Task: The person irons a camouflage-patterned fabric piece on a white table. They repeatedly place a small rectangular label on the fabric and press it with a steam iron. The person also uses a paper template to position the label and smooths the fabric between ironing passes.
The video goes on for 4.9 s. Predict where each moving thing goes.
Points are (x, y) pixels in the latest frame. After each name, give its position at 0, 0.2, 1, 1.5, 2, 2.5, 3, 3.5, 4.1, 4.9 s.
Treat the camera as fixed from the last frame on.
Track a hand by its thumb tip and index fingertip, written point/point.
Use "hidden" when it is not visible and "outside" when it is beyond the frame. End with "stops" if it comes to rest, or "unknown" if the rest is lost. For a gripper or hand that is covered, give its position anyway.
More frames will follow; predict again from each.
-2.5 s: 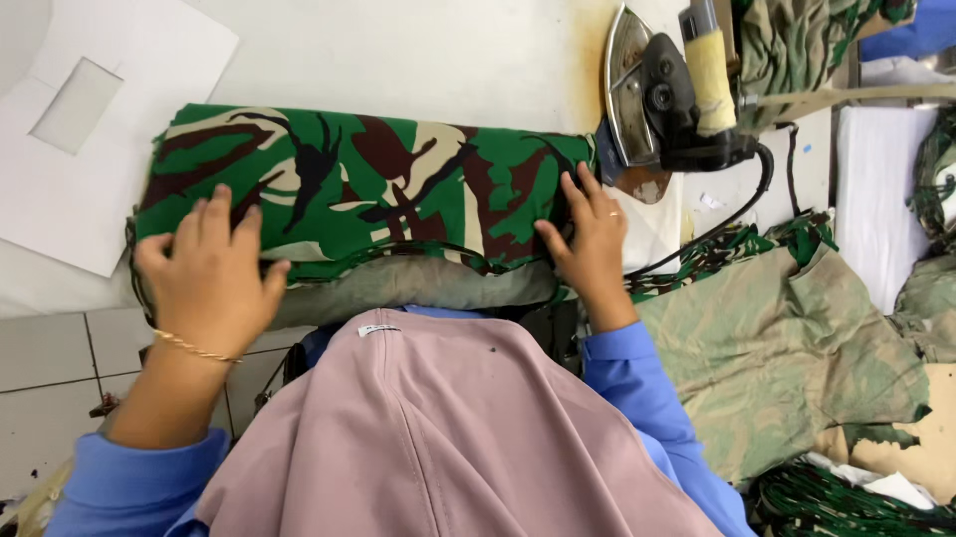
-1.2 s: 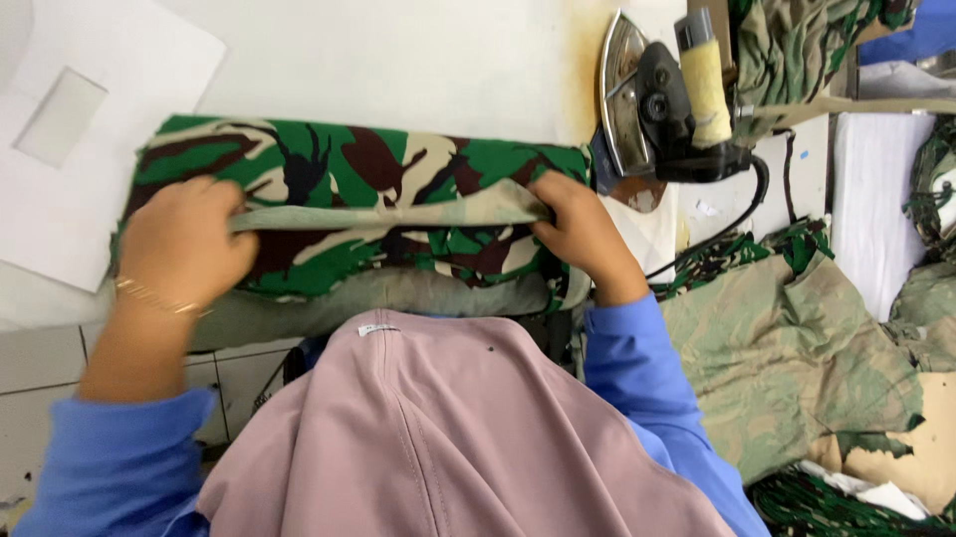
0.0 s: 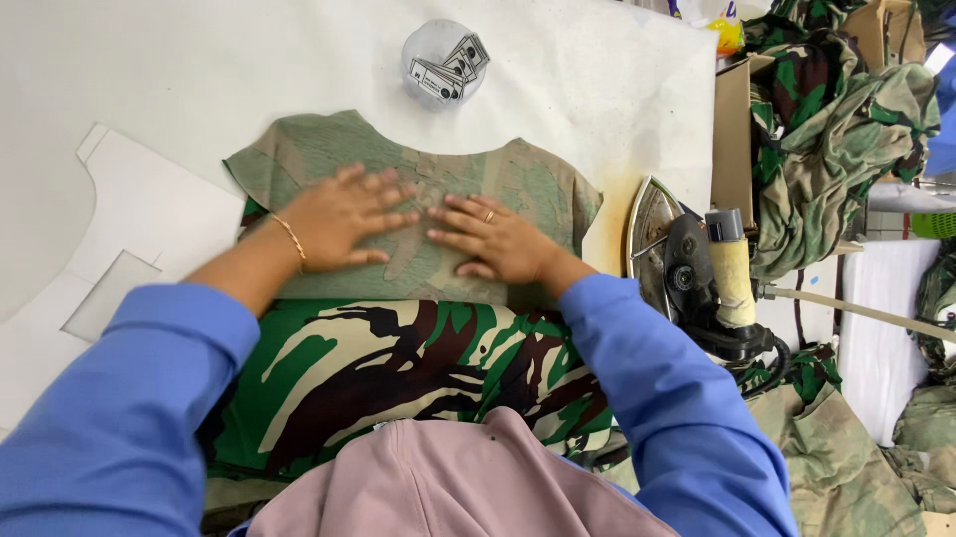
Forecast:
camouflage fabric piece: (418, 216) (401, 211) stops
white paper template: (119, 261) (119, 261) (119, 261) (116, 279) (194, 181) (154, 101) (186, 106) (200, 106) (216, 101) (423, 194)
left hand: (393, 254)/(420, 213) (302, 117)/(290, 75) (139, 158)/(102, 114) (67, 368)/(37, 370) (54, 313)/(76, 269) (52, 171)/(30, 161) (97, 168)/(86, 151) (120, 162)/(106, 149) (125, 162)/(114, 159) (358, 257)/(343, 180)
right hand: (450, 275)/(427, 230) (505, 157)/(520, 111) (522, 207)/(528, 173) (558, 284)/(576, 252) (546, 281)/(552, 237) (486, 293)/(500, 295) (484, 294)/(514, 311) (486, 288)/(500, 288) (483, 198)/(520, 144) (484, 255)/(507, 190)

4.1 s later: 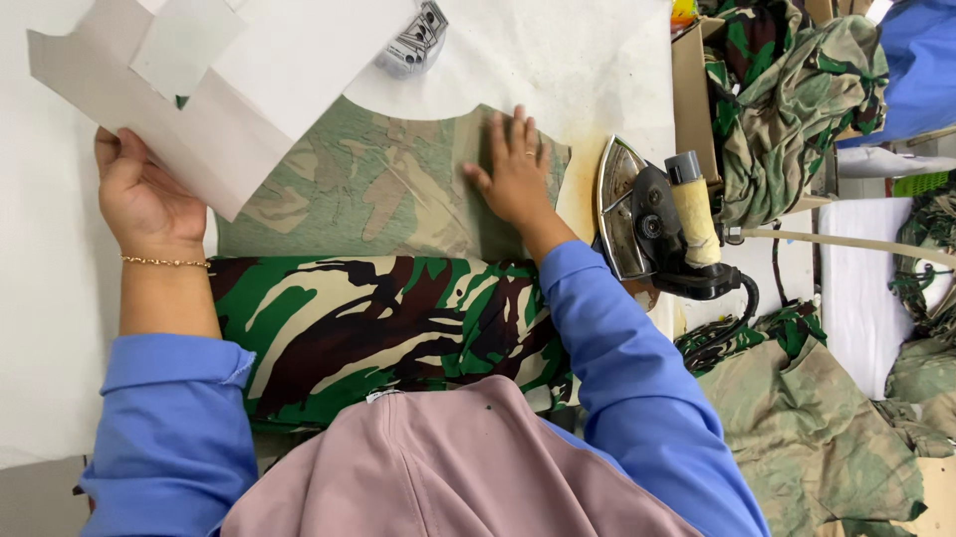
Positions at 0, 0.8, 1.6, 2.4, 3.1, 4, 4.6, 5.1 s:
white paper template: (209, 78) (406, 162) stops
bunch of white labels: hidden hidden hidden hidden (406, 41) (393, 98) (390, 327) (393, 374)
left hand: (128, 128)/(118, 124) (348, 223)/(330, 151) (341, 221)/(323, 148) (352, 221)/(328, 152) (353, 223)/(328, 152) (378, 185)/(328, 124) (376, 279)/(423, 289) (381, 319)/(439, 309)
right hand: (463, 163)/(495, 111) (467, 218)/(485, 158) (464, 215)/(481, 156) (431, 52)/(432, 53) (404, 69)/(396, 52) (392, 118)/(394, 48) (386, 324)/(389, 286) (386, 359)/(383, 340)

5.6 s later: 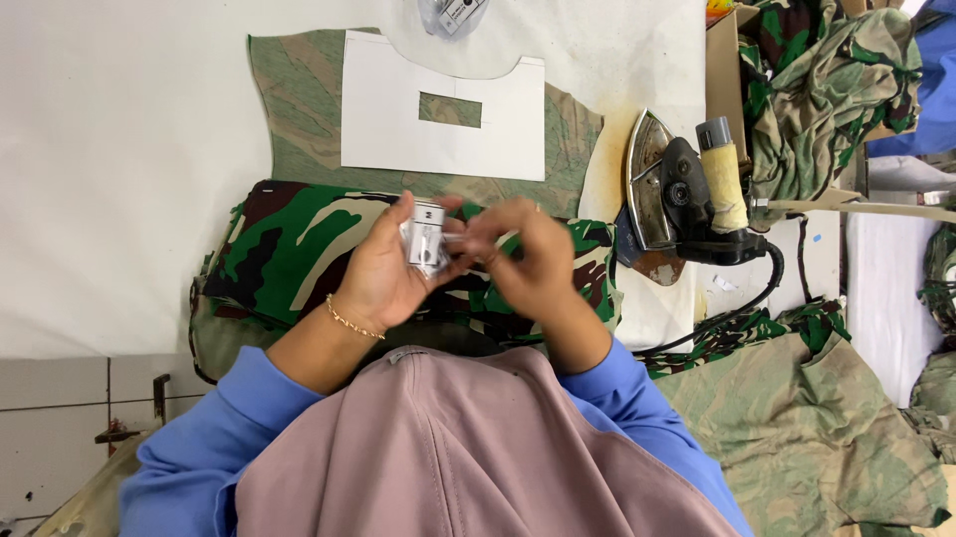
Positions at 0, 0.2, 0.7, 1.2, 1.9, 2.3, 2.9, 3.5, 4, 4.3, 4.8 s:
white paper template: (444, 116) (444, 116) (444, 116) (444, 116) (444, 116) (444, 116) (441, 108) (454, 101) (181, 78) (123, 135) (123, 135)
bunch of white labels: (424, 239) (379, 219) (386, 78) (393, 94) (401, 114) (402, 113) (332, 103) (346, 90) (60, 260) (190, 217) (424, 140)
small white label: (453, 239) (474, 198) (457, 150) (443, 110) (449, 110) stops
left hand: (408, 194)/(458, 199) (394, 206)/(400, 195) (392, 92)/(399, 85) (410, 121)/(412, 84) (415, 126)/(415, 87) (414, 127)/(415, 87) (358, 113)/(336, 106) (370, 97)/(351, 78) (95, 213)/(73, 208) (67, 248)/(65, 236) (430, 147)/(426, 110)
right hand: (464, 235)/(473, 228) (492, 186)/(493, 176) (462, 94)/(438, 81) (449, 142)/(445, 103) (431, 139)/(453, 107) (432, 138)/(450, 109) (502, 158)/(505, 133) (502, 160)/(508, 135) (512, 108)/(516, 98) (466, 117)/(475, 89) (466, 144)/(476, 105)

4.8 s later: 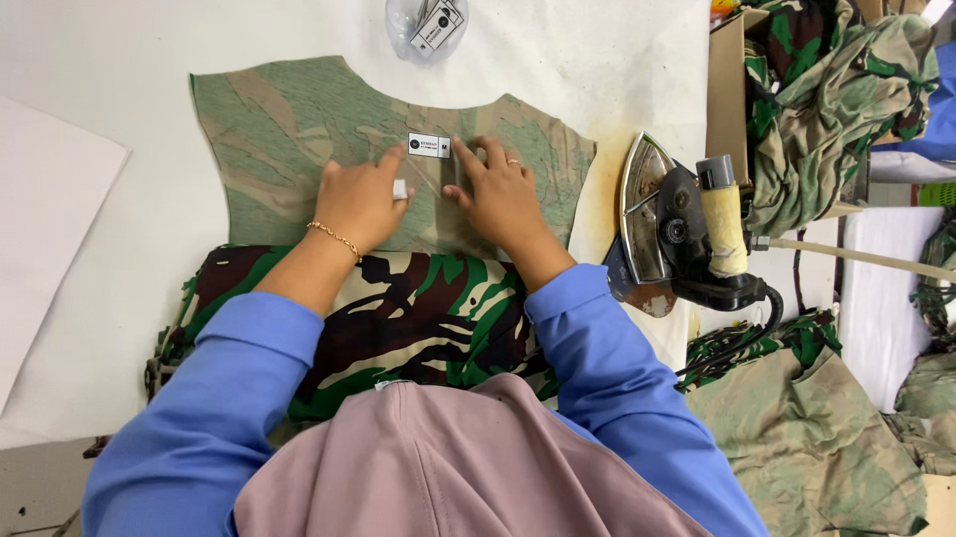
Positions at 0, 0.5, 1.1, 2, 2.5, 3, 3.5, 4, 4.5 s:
camouflage fabric piece: (396, 316) (396, 316) (396, 316) (396, 316) (396, 316) (396, 316) (417, 311) (453, 294) (437, 226)
steam iron: (687, 222) (687, 222) (687, 222) (450, 152) (612, 200) (688, 239) (693, 222) stops
bunch of white labels: (399, 189) (402, 195) (368, 187) (140, 343) (128, 366) (360, 327) (403, 352) (395, 320) (129, 148)
left hand: (406, 198)/(400, 154) (415, 199)/(409, 157) (389, 190)/(375, 150) (124, 314)/(131, 253) (115, 340)/(113, 276) (382, 327)/(383, 319) (427, 358)/(424, 334) (388, 325)/(379, 315) (147, 152)/(162, 141)
right hand: (446, 194)/(456, 147) (442, 204)/(452, 154) (532, 157)/(562, 120) (415, 111)/(453, 103) (616, 139)/(627, 159) (681, 194)/(715, 184) (684, 311)/(676, 301) (581, 275)/(573, 267) (743, 211)/(742, 219)

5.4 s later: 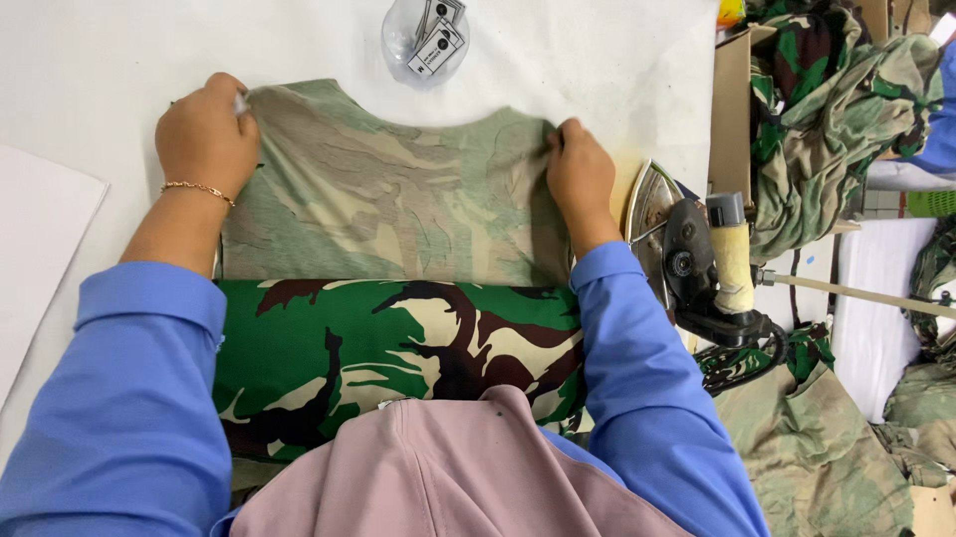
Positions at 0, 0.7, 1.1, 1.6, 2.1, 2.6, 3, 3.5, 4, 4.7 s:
bunch of white labels: (241, 104) (292, 81) (322, 243) (277, 231) (347, 237) (352, 232) (223, 108) (354, 271) (398, 215) (396, 165)
small white label: hidden hidden hidden hidden hidden hidden hidden hidden (422, 209) (431, 168)
left hand: (235, 115)/(237, 98) (307, 89)/(290, 77) (316, 256)/(331, 235) (273, 263)/(264, 226) (320, 243)/(336, 240) (337, 242)/(339, 240) (222, 126)/(217, 109) (342, 267)/(346, 267) (426, 208)/(418, 217) (410, 186)/(404, 153)
right hand: (558, 139)/(565, 140) (558, 188)/(578, 148) (572, 229)/(593, 201) (564, 254)/(592, 221) (492, 249)/(485, 228) (444, 257)/(435, 250) (519, 168)/(519, 128) (459, 261)/(450, 250) (432, 208)/(435, 191) (451, 172)/(450, 158)

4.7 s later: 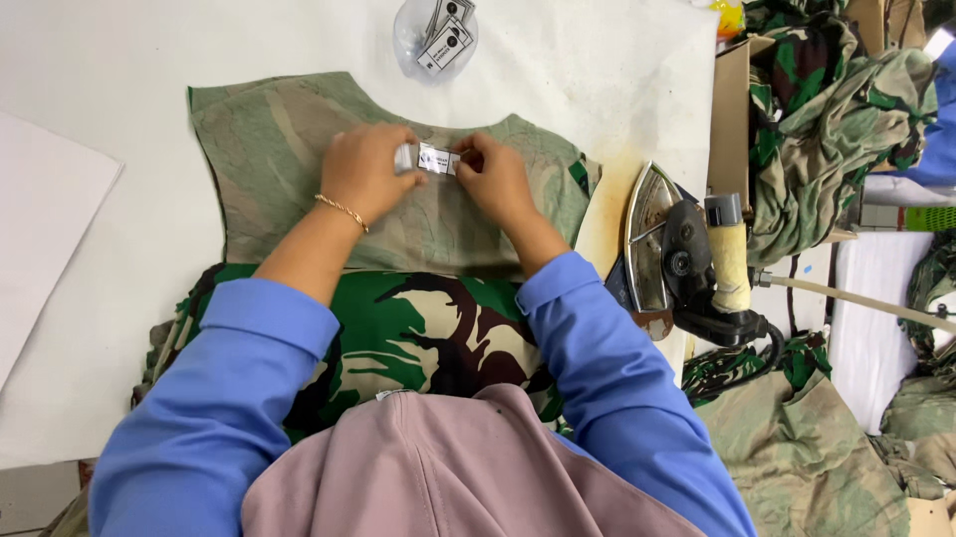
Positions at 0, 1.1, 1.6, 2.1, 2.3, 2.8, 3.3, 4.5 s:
steam iron: (692, 260) (692, 260) (692, 260) (692, 260) (692, 257) (537, 209) (577, 210) (706, 328)
bunch of white labels: (405, 157) (401, 170) (401, 169) (345, 166) (309, 207) (295, 188) (267, 172) (417, 385)
left hand: (418, 177)/(413, 146) (415, 183)/(415, 155) (412, 179)/(415, 156) (363, 178)/(365, 153) (331, 208)/(331, 194) (306, 194)/(290, 167) (296, 183)/(257, 129) (446, 408)/(429, 375)
right hand: (458, 165)/(458, 151) (444, 183)/(445, 157) (441, 186)/(446, 160) (605, 173)/(630, 140) (700, 213)/(735, 198) (508, 179)/(531, 140) (538, 154)/(571, 145) (496, 380)/(503, 384)

